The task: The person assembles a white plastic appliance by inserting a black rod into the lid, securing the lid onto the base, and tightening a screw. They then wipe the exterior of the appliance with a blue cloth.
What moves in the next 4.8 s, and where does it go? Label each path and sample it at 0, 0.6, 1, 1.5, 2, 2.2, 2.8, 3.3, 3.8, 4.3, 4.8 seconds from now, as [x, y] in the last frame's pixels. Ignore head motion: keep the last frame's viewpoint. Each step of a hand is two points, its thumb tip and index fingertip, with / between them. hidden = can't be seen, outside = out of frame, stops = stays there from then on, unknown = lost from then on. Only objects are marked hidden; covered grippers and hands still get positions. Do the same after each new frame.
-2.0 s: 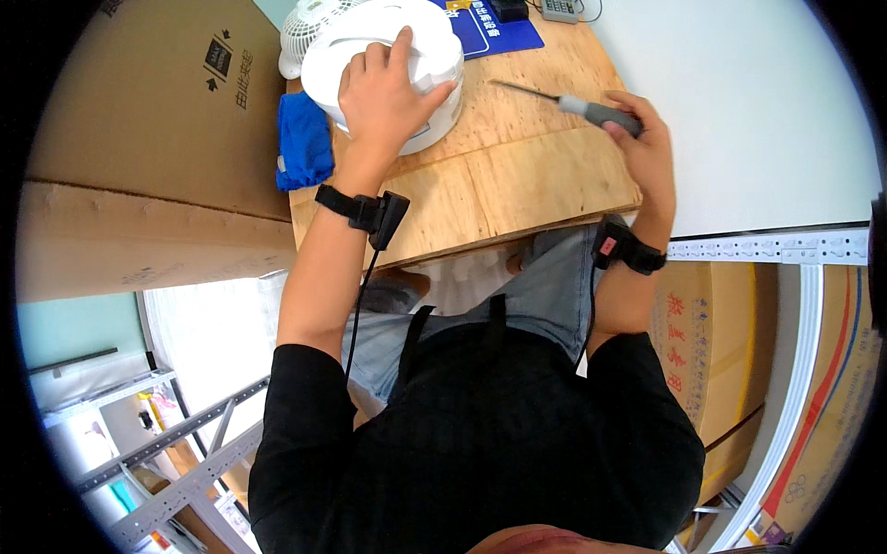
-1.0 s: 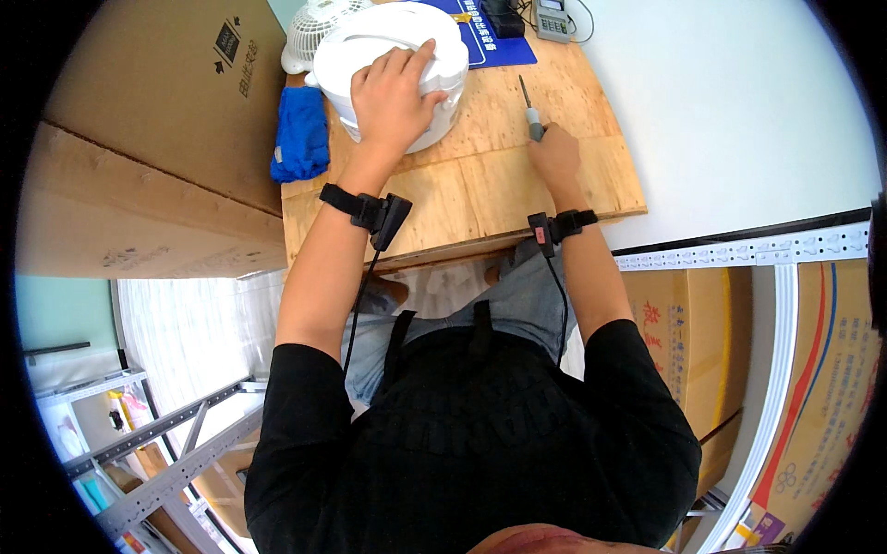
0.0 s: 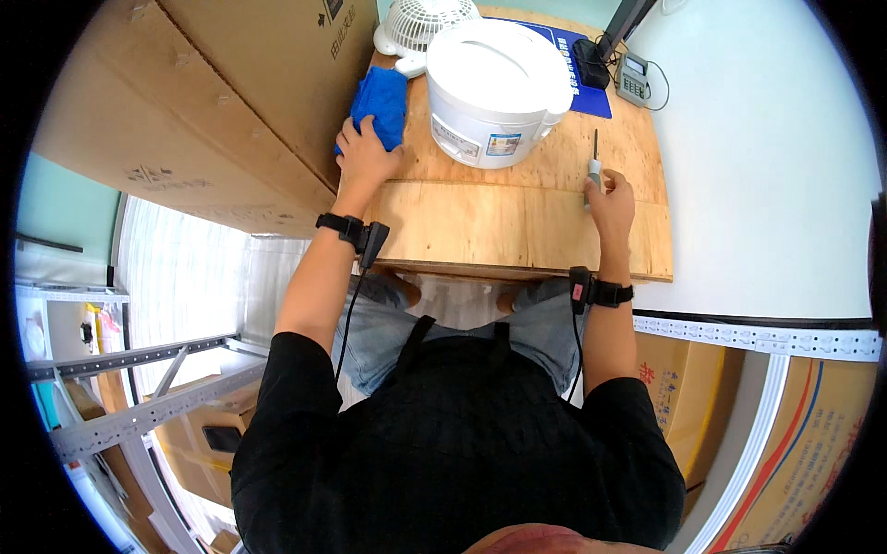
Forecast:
blue cloth: [377, 108] [371, 115] [428, 155] [461, 176] [499, 166] [533, 152] [542, 93] [548, 102] [559, 100] [579, 77] [568, 86]
left hand: [401, 149]/[364, 116] [377, 114]/[348, 111] [432, 187]/[398, 151] [455, 216]/[432, 177] [483, 188]/[469, 141] [519, 184]/[508, 145] [511, 119]/[497, 85] [518, 119]/[502, 92] [524, 123]/[505, 95] [532, 129]/[506, 97] [530, 134]/[505, 96]
right hand: [586, 181]/[604, 173] [515, 200]/[515, 186] [467, 188]/[472, 166] [520, 197]/[522, 197] [562, 175]/[545, 135] [547, 149]/[559, 103] [552, 114]/[544, 73] [554, 110]/[554, 72] [564, 102]/[568, 62] [587, 69]/[593, 30] [577, 89]/[576, 43]

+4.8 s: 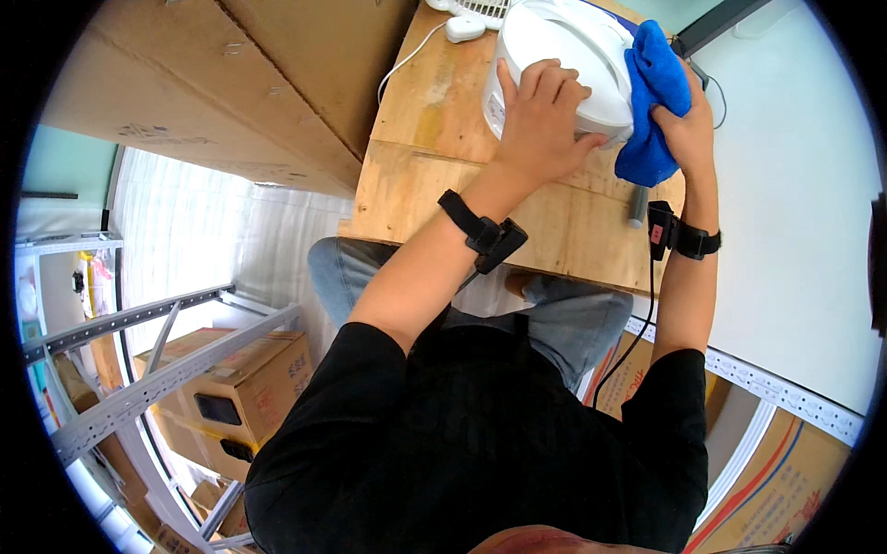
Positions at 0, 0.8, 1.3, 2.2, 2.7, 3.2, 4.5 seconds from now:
blue cloth: [653, 100] [650, 121] [666, 134] [643, 124] [647, 112] [648, 113] [649, 126]
white plastic rice cooker: [561, 72] [585, 94] [590, 100] [587, 101] [580, 76] [559, 69] [562, 81]
left hand: [601, 140]/[587, 94] [608, 143]/[603, 89] [594, 141]/[602, 98] [629, 145]/[612, 73] [630, 157]/[617, 83] stops
right hand: [658, 103]/[667, 54] [656, 125]/[671, 76] [674, 141]/[683, 89] [647, 132]/[640, 93] [651, 115]/[643, 80] [657, 127]/[644, 85] [658, 131]/[640, 94]

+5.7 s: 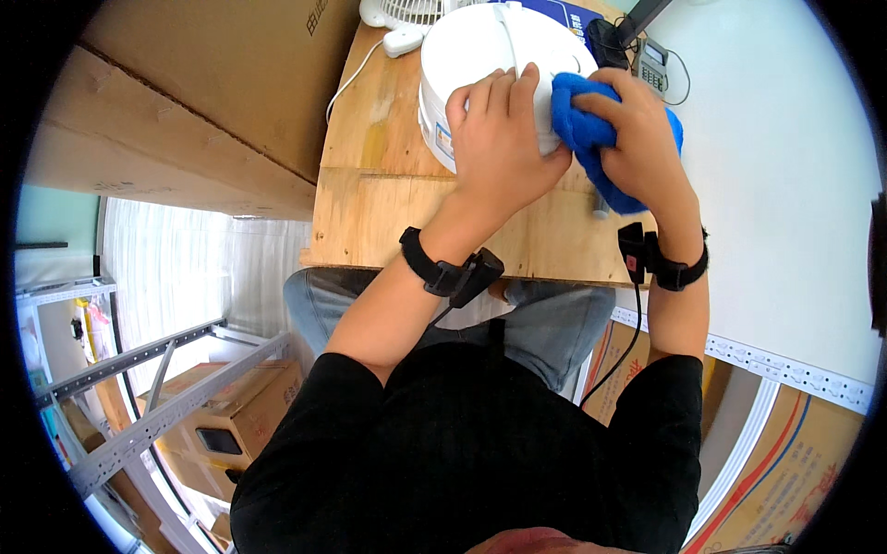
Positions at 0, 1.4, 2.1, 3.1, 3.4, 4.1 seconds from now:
blue cloth: [593, 132] [583, 70] [585, 128] [586, 94] [602, 112] [605, 138]
right hand: [601, 128]/[576, 102] [558, 26]/[534, 5] [590, 136]/[567, 100] [554, 37]/[534, 26] [597, 89]/[563, 68] [600, 129]/[567, 107]

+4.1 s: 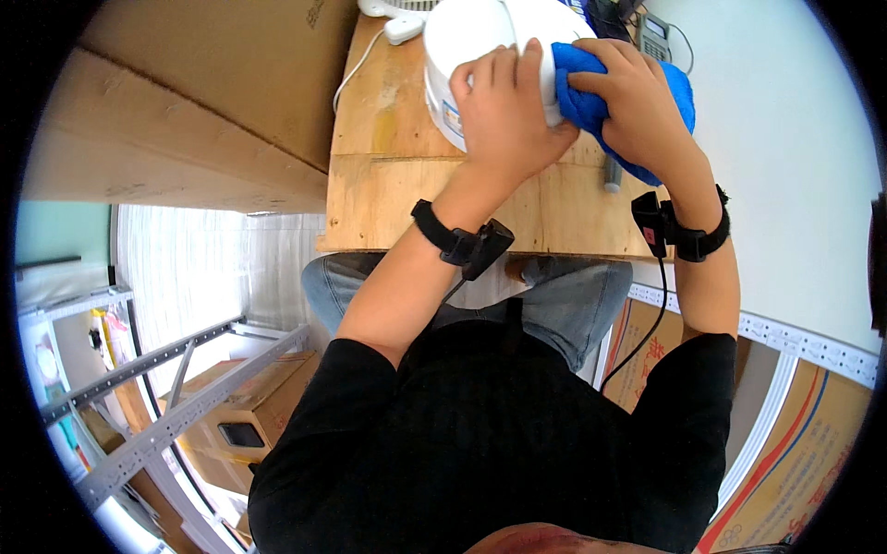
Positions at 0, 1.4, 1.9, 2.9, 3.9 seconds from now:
blue cloth: [610, 108] [577, 121] [567, 145] [576, 134] [597, 101]
left hand: [567, 112]/[537, 41] [525, 124]/[519, 87] [466, 155]/[465, 120] [469, 154]/[465, 117] [480, 154]/[479, 119]
right hand: [605, 100]/[570, 79] [569, 125]/[577, 85] [534, 157]/[532, 132] [565, 142]/[552, 115] [592, 88]/[564, 60]

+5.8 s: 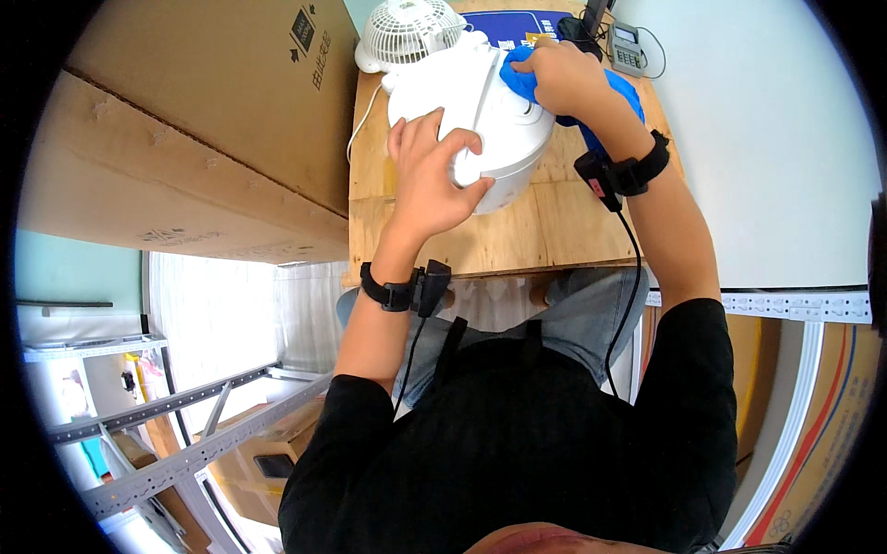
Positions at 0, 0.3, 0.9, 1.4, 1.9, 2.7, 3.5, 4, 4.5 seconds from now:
blue cloth: [561, 89] [559, 76] [550, 84] [556, 80] [549, 81] [538, 125] [538, 82] [549, 64] [537, 67]
left hand: [485, 181]/[477, 152] [484, 181]/[473, 152] [481, 180]/[470, 153] [485, 179]/[455, 103] [485, 179]/[456, 103] [485, 181]/[430, 84] [489, 179]/[439, 87] [490, 179]/[448, 91] [492, 180]/[449, 94]
right hand: [531, 75]/[516, 68] [521, 60]/[514, 56] [525, 72]/[500, 63] [529, 63]/[501, 45] [521, 65]/[487, 50] [484, 166]/[457, 153] [505, 73]/[475, 56] [500, 53]/[482, 37] [499, 62]/[475, 45]

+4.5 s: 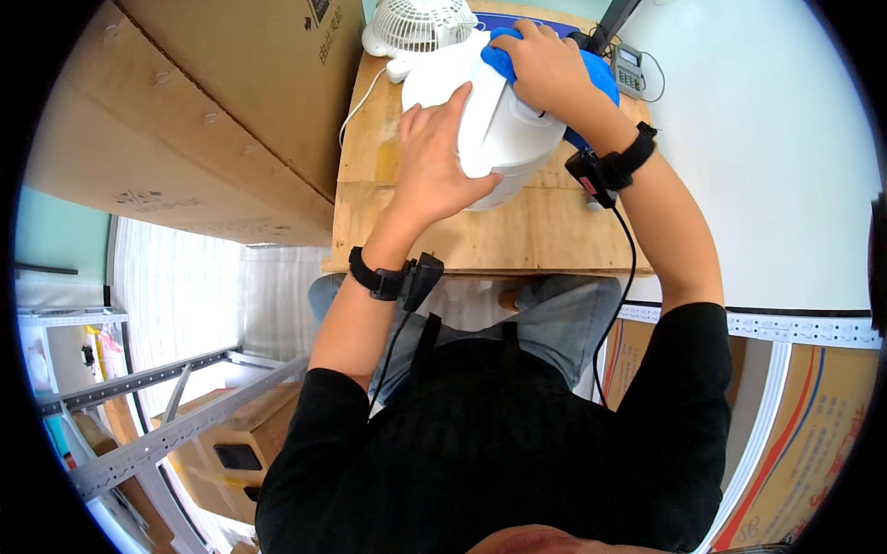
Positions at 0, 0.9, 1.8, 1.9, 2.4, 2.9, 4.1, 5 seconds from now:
blue cloth: [552, 75] [565, 79] [557, 91] [556, 88] [562, 101] [562, 140] [565, 111] [569, 110]
right hand: [515, 64]/[495, 44] [538, 70]/[522, 43] [521, 53]/[501, 38] [520, 53]/[502, 39] [549, 110]/[513, 94] [571, 158]/[535, 133] [536, 101]/[509, 85] [529, 122]/[505, 110]

